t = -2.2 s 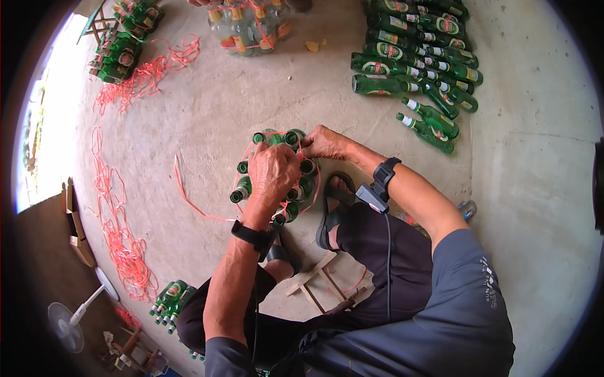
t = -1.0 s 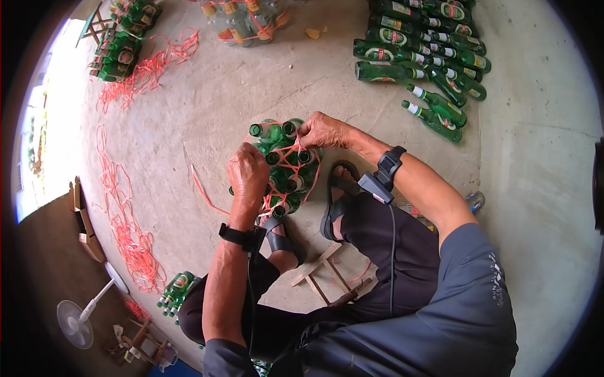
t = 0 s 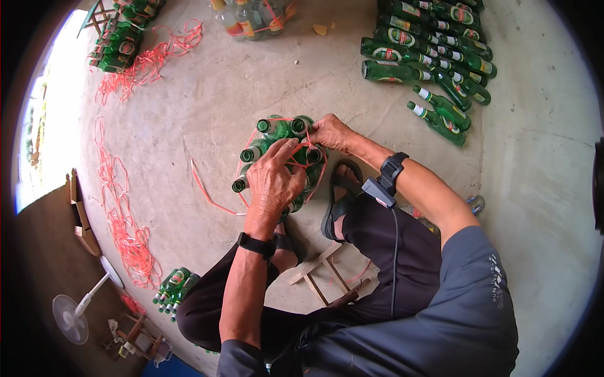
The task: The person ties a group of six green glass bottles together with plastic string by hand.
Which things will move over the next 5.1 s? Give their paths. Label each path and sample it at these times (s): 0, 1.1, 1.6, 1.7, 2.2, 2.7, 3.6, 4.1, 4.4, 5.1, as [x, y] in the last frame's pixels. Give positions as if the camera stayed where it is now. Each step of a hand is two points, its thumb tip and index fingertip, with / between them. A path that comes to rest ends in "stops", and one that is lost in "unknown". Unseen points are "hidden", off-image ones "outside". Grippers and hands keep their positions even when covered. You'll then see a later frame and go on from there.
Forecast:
red plastic string: [306, 143] [300, 142] [296, 142] [296, 141] [295, 139] [298, 140] [290, 135] [285, 134] [282, 137] [279, 142]
left hand: [286, 164]/[297, 144] [288, 157]/[291, 144] [287, 158]/[288, 141] [286, 158]/[283, 137] [289, 155]/[285, 132] [288, 152]/[281, 130] [280, 137]/[278, 136] [275, 135]/[279, 147] [275, 145]/[280, 158] [269, 156]/[273, 168]
right hand: [305, 142]/[308, 142] [313, 130]/[318, 126] [284, 125]/[286, 120] [286, 122]/[289, 115] [284, 110]/[283, 105] [283, 119]/[286, 118] [283, 126]/[288, 125] [282, 129]/[282, 127] [284, 128]/[279, 125] [280, 125]/[278, 125]

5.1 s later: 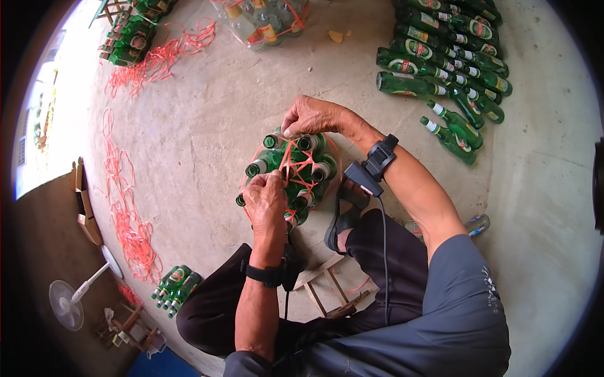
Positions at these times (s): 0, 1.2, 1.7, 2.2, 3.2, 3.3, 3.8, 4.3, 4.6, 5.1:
red plastic string: [288, 156] [286, 156] [288, 158] [294, 158] [292, 152] [290, 151] [291, 153] [307, 185] [294, 166] [288, 164]
bundle of green glass bottles: [290, 178] [287, 179] [288, 179] [286, 179] [282, 178] [281, 177] [277, 180] [267, 184] stops
left hand: [276, 170]/[280, 182] [277, 172]/[273, 175] [278, 177]/[278, 176] [286, 181]/[279, 181] [291, 173]/[285, 168] [291, 172]/[284, 169] [292, 173]/[283, 170] [292, 170]/[285, 168] [296, 176]/[286, 170] [297, 172]/[285, 166]
right hand: [289, 137]/[288, 137] [287, 137]/[286, 137] [287, 137]/[287, 137] [286, 137]/[287, 137] [271, 107]/[274, 108] [268, 104]/[271, 105] [265, 112]/[270, 114] [277, 158]/[283, 148] [276, 153]/[272, 145] [262, 154]/[262, 152]

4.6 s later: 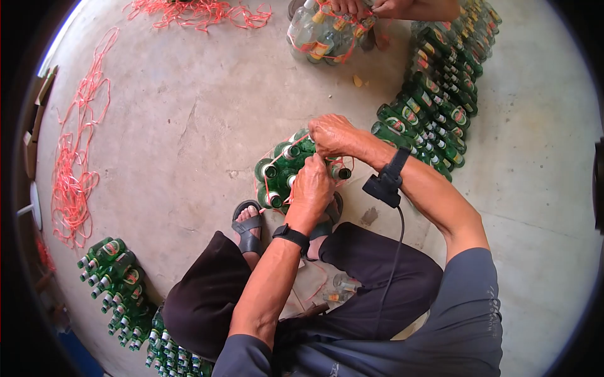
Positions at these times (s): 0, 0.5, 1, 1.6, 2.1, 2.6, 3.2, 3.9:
red plastic string: [330, 162] [326, 159] [329, 152] [328, 152] [326, 154] [324, 154] [326, 152] [308, 137]
bundle of green glass bottles: [299, 171] [298, 174] [301, 165] [306, 164] [313, 166] [310, 165] [314, 167] [306, 164]
left hand: [327, 171]/[320, 164] [331, 168]/[320, 160] [331, 168]/[322, 163] [331, 174]/[323, 162] [305, 146]/[308, 130] [305, 138]/[306, 134] [308, 139]/[306, 144] [306, 139]/[304, 144]
right hand: [323, 146]/[319, 139] [305, 142]/[304, 141] [313, 130]/[309, 124] [305, 134]/[300, 132] [300, 136]/[297, 135] [300, 134]/[297, 134] [329, 120]/[328, 125] [311, 149]/[315, 151]

